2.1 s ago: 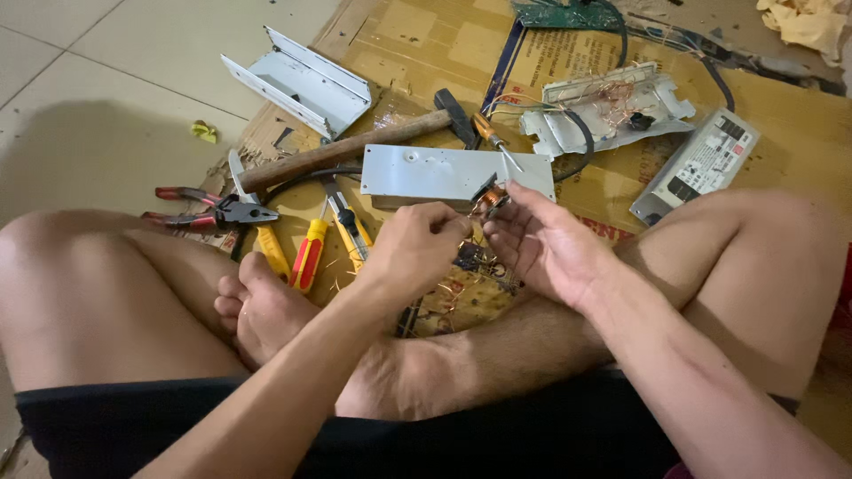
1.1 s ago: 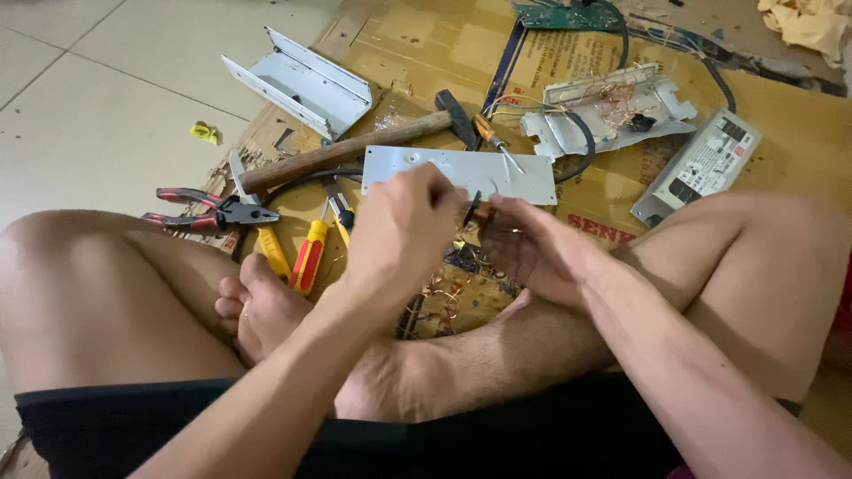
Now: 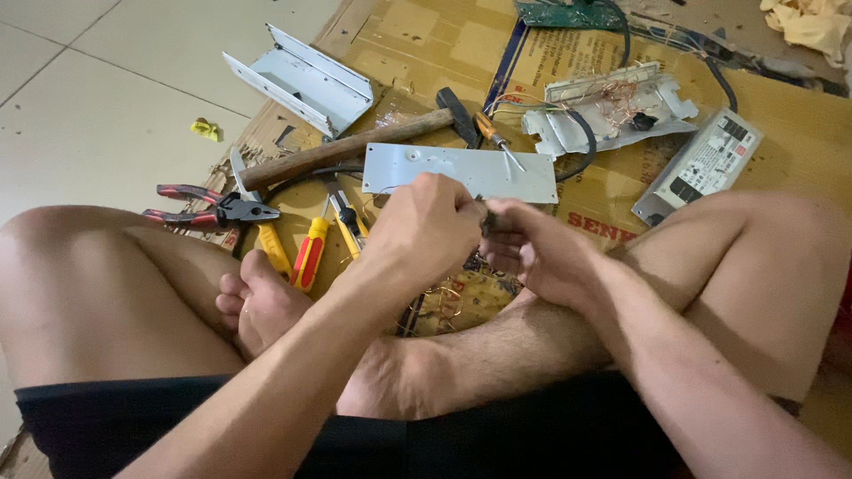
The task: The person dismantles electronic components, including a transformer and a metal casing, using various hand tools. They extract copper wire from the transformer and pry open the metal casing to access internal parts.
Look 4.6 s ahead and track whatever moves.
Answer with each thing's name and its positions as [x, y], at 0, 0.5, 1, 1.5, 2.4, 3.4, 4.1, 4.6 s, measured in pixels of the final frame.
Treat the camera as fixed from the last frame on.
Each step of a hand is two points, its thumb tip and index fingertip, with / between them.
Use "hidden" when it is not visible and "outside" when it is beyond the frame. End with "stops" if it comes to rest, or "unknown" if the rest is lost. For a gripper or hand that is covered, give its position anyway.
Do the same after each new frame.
small black transformer bobbin: [485, 217] [501, 188] [475, 237] [484, 205] [452, 244] [472, 235] [448, 242] [473, 204]
tangle of copper wire: [437, 298] [418, 272] [409, 258] [432, 287] [416, 257] [440, 290] [415, 264] [449, 300]
left hand: [471, 206]/[475, 226] [415, 248]/[416, 263] [342, 207]/[345, 214] [444, 232]/[447, 245] [366, 162]/[385, 172] [463, 215]/[468, 230] [410, 194]/[411, 204] [428, 237]/[429, 212]
right hand: [488, 207]/[479, 221] [513, 184]/[500, 192] [490, 225]/[473, 232] [510, 197]/[490, 210] [458, 244]/[452, 251] [469, 221]/[465, 231] [464, 238]/[455, 249] [486, 188]/[469, 210]

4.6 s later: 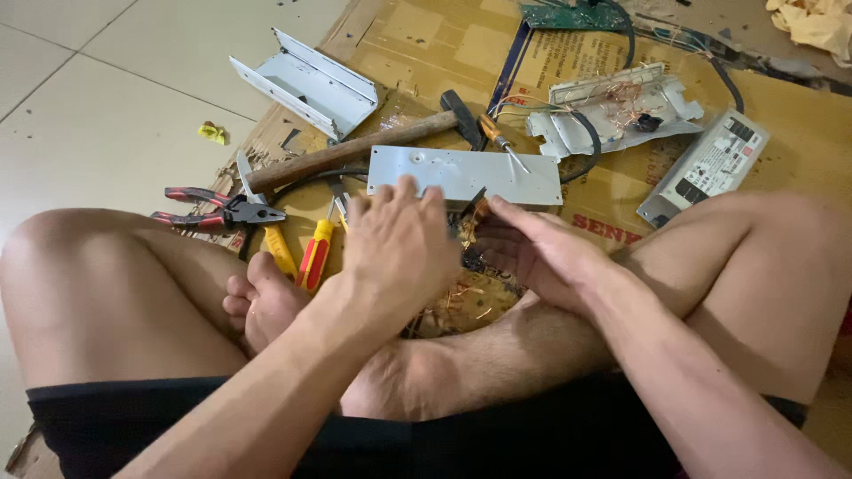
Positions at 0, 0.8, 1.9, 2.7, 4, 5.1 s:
small black transformer bobbin: [477, 208] [486, 206] [473, 224] [479, 227] hidden [479, 225]
tangle of copper wire: [453, 303] [442, 288] [420, 282] [424, 282] [435, 299] [432, 291]
left hand: [431, 240]/[432, 215] [489, 254]/[488, 252] [443, 229]/[449, 250] [442, 215]/[438, 200] [511, 242]/[507, 262] [461, 232]/[456, 245]
right hand: [489, 192]/[472, 213] [476, 208]/[476, 220] [496, 216]/[475, 227] [484, 217]/[477, 217] [474, 204]/[472, 215] [469, 238]/[471, 229]

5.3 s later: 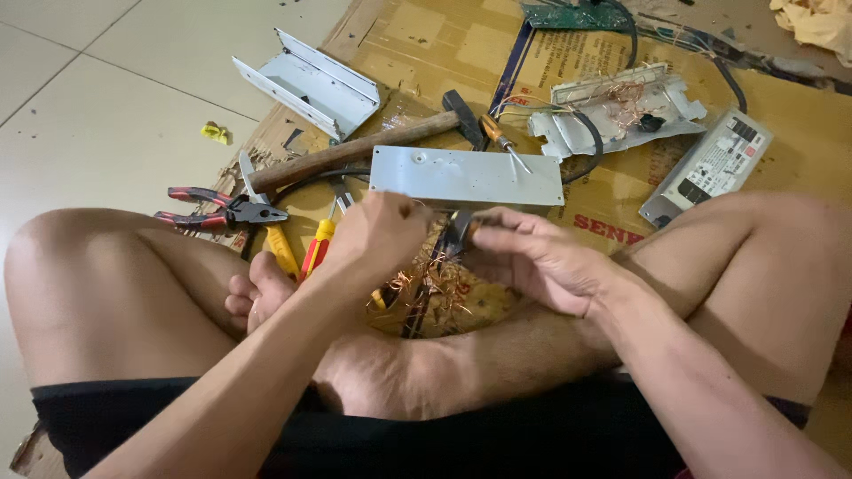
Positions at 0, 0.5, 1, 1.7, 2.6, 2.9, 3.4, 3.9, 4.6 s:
small black transformer bobbin: [459, 232] [457, 236] [456, 237] [459, 240] [493, 197] [476, 216] [468, 227] [467, 241] [469, 246]
tangle of copper wire: [429, 282] [427, 277] [427, 273] [426, 266] [443, 269] [430, 264] [438, 276] [435, 282] [433, 281]
left hand: [426, 213]/[423, 231] [427, 194]/[425, 219] [459, 179]/[461, 197] [450, 170]/[446, 165] [424, 241]/[426, 256] [394, 192]/[393, 201] [468, 187]/[454, 197] [455, 218]/[457, 216] [471, 221]/[454, 219]
right hand: [475, 237]/[463, 225] [465, 237]/[459, 230] [461, 240]/[456, 234] [459, 247]/[456, 238] [501, 201]/[500, 194] [477, 238]/[481, 214] [461, 242]/[472, 213] [462, 267]/[466, 221] [467, 274]/[460, 233]

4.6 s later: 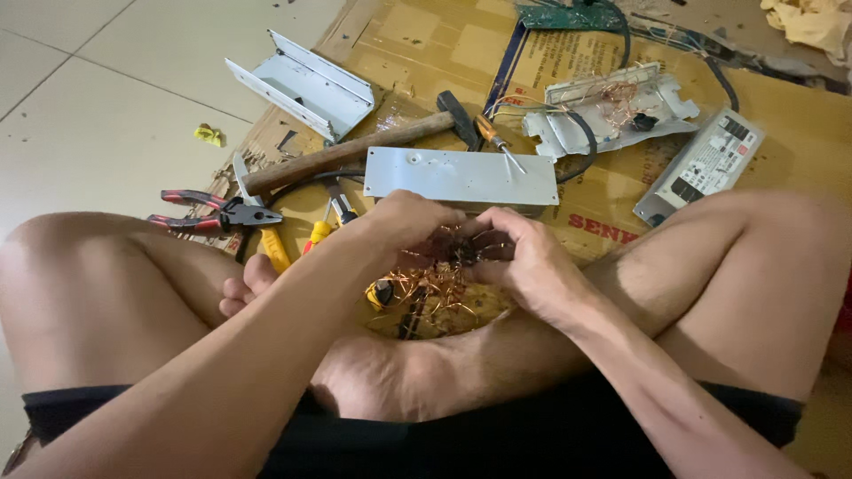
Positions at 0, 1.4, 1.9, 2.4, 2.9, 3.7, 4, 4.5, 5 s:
small black transformer bobbin: [465, 247] [463, 231] [487, 208] [481, 208] [494, 202] [495, 221] [607, 138] [621, 110] [621, 110]
tangle of copper wire: [429, 282] [433, 287] [426, 291] [407, 266] [436, 294] [436, 294] [428, 298] [406, 253] [379, 197]
left hand: [467, 222]/[450, 220] [446, 197]/[452, 217] [465, 218]/[467, 235] [388, 173]/[379, 180] [462, 185]/[447, 161] [470, 228]/[458, 230] [448, 291]/[402, 242] [388, 270]/[380, 239] [370, 177]/[375, 175]
right hand: [462, 275]/[455, 234] [455, 243]/[460, 224] [489, 220]/[492, 209] [486, 219]/[499, 194] [518, 185]/[492, 207] [508, 223]/[497, 219] [620, 137]/[608, 134] [481, 199]/[479, 188] [452, 210]/[425, 224]

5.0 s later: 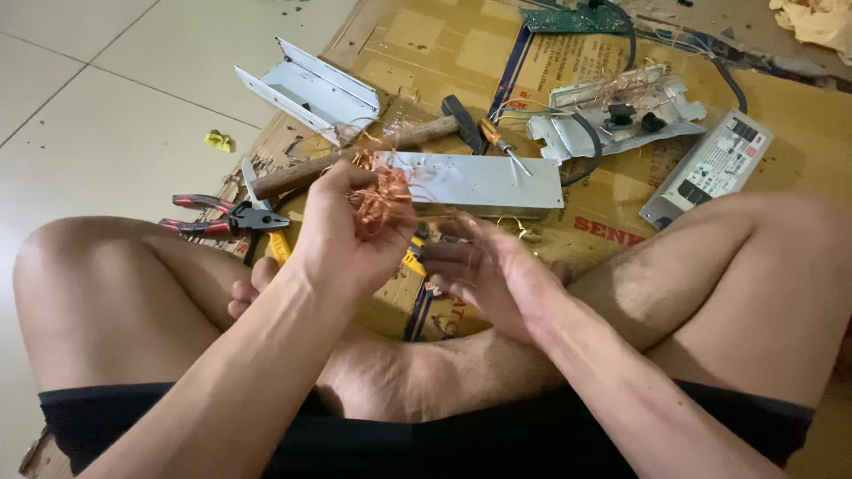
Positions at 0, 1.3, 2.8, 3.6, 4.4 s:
tangle of copper wire: [382, 202] [498, 241] [653, 97] [650, 109] [650, 109]
closed gray metal power supply casing: [466, 184] [466, 184] [466, 184] [466, 184] [505, 171]
yellow and red screwdriver: [319, 251] [319, 251] [319, 251] [319, 251] [274, 227]
yellow and black utility knife: [410, 255] [410, 255] [410, 255] [349, 214] [318, 193]
yellow-handled knife: [277, 242] [277, 242] [277, 242] [277, 242] [263, 226]
left hand: [374, 182]/[379, 180] [488, 201]/[468, 239] [416, 197]/[432, 224] [407, 259]/[394, 239] [327, 239]/[330, 215]
right hand: [455, 214]/[429, 228] [507, 212]/[515, 207] [720, 100]/[699, 119] [456, 229]/[457, 182] [473, 199]/[492, 138]

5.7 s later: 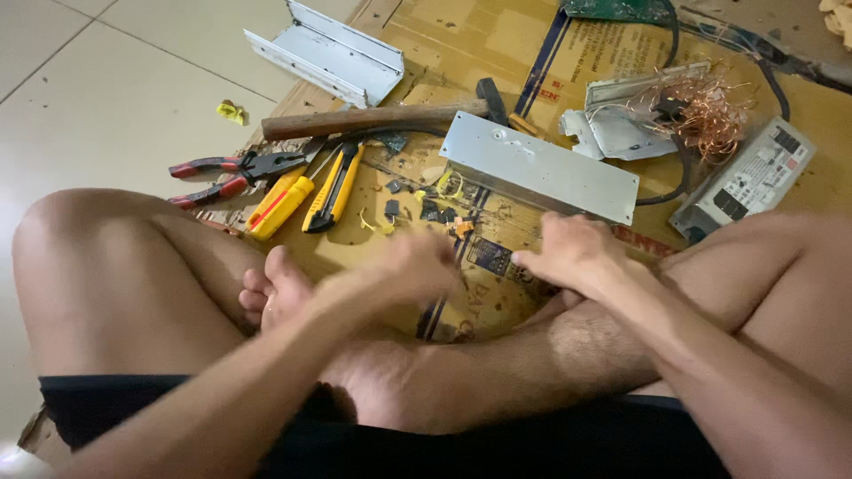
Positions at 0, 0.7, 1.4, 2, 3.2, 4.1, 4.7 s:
closed gray metal power supply casing: [538, 169] [543, 166] [546, 189] [541, 228] [542, 225] [547, 222] [548, 223]
small orange-handled screwdriver: [524, 126] [524, 126] [524, 126] [524, 126] [524, 126] [521, 164] hidden
left hand: [458, 284]/[459, 283] [500, 293]/[497, 292] [411, 215]/[405, 201] [342, 212]/[309, 182] [362, 225]/[345, 194] [517, 148]/[520, 132] [457, 242]/[444, 242]
right hand: [523, 257]/[547, 248] [490, 205]/[518, 133] [513, 170]/[526, 190] [487, 247]/[509, 211] [477, 237]/[502, 201] [495, 221]/[517, 193] [477, 244]/[514, 214]

